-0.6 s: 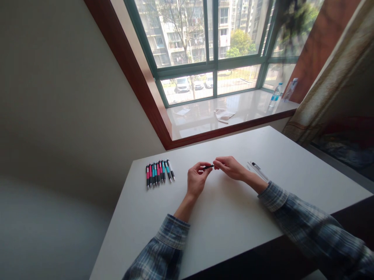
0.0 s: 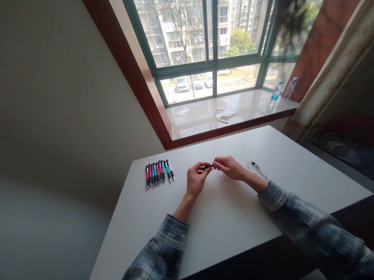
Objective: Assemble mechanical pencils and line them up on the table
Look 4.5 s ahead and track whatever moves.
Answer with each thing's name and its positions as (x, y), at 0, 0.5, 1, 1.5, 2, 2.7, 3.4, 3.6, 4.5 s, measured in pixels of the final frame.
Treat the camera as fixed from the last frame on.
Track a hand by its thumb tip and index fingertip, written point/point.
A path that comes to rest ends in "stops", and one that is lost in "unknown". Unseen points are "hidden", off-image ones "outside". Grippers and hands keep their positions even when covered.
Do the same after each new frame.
black pencil grip with metal tip: (207, 166) (208, 167) (209, 165) (206, 167) (207, 169) (215, 180) (213, 179) (211, 177) (204, 173)
thin inner refill tube: (251, 167) (251, 167) (251, 167) (251, 167) (251, 167) (251, 167) (251, 167) (251, 166) (238, 156)
left hand: (213, 167)/(211, 166) (212, 168)/(212, 166) (210, 165)/(209, 162) (207, 170)/(208, 169) (210, 171)/(210, 171) (226, 182)/(230, 176) (224, 180)/(224, 175) (223, 178)/(223, 174) (217, 171)/(215, 167)
right hand: (214, 164)/(216, 170) (211, 162)/(218, 174) (217, 162)/(220, 167) (247, 167)/(246, 165) (245, 167)/(242, 166) (227, 178)/(225, 171) (255, 165)/(256, 166) (254, 167)/(254, 168) (237, 157)/(231, 153)

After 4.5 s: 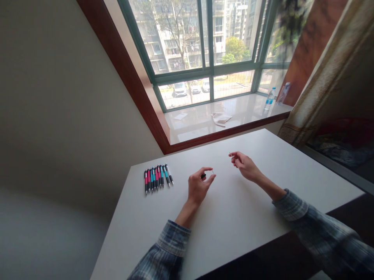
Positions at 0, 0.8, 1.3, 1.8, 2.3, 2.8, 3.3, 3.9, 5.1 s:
black pencil grip with metal tip: (203, 177) (201, 176) (198, 174) (193, 171) (196, 173) (199, 174) (200, 173) (204, 175) (197, 173)
white pencil barrel with black clip: (254, 168) (254, 168) (254, 168) (254, 168) (254, 168) (254, 168) (254, 168) (256, 171) (211, 177)
thin inner refill tube: (235, 159) (217, 165) (217, 166) (211, 170) (211, 170) (212, 169) (210, 169) (213, 175) (207, 168)
left hand: (215, 175)/(213, 170) (212, 172)/(209, 168) (211, 170)/(211, 170) (202, 165)/(201, 166) (206, 167)/(205, 168) (211, 170)/(212, 170) (211, 169)/(211, 170) (213, 171)/(212, 175) (209, 168)/(207, 169)
right hand: (234, 160)/(229, 157) (211, 169)/(211, 173) (212, 171)/(212, 175) (210, 171)/(205, 174) (210, 172)/(209, 179) (212, 176)/(210, 171) (211, 176)/(209, 168) (264, 176)/(266, 177) (206, 173)/(207, 174)

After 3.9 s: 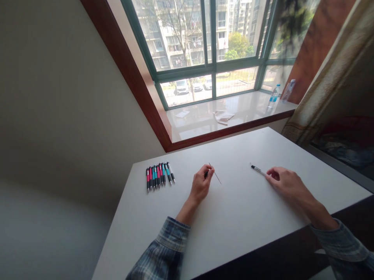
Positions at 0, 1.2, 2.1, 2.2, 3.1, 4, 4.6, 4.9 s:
white pencil barrel with black clip: (259, 171) (214, 178) (214, 173) stops
thin inner refill tube: (215, 174) (209, 167) (213, 165) stops
left hand: (215, 170)/(214, 174) (211, 167)/(209, 168) (215, 172)/(217, 172) stops
right hand: (267, 176)/(269, 177) (208, 172)/(209, 173) (211, 167)/(213, 168) (211, 167)/(213, 168) (250, 165)/(252, 160) (218, 158)/(213, 156) (215, 164)/(215, 162) (215, 164)/(213, 163)

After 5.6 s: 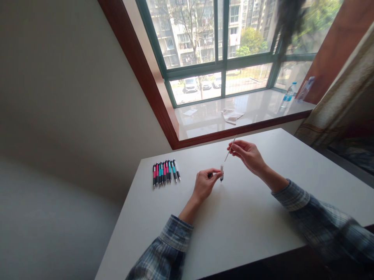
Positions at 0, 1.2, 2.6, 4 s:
black pencil grip with metal tip: (210, 175) (208, 173) (198, 162) (199, 159)
white pencil barrel with black clip: (222, 173) (221, 172) (225, 164) (226, 164)
thin inner refill tube: (230, 150) (221, 159) (219, 152) (213, 161)
left hand: (223, 172)/(222, 175) (223, 172)/(221, 172) (201, 163)/(201, 162) (203, 160)/(200, 158)
right hand: (232, 147)/(228, 146) (222, 160)/(219, 161) (221, 159)/(217, 159) (219, 164)/(217, 162)

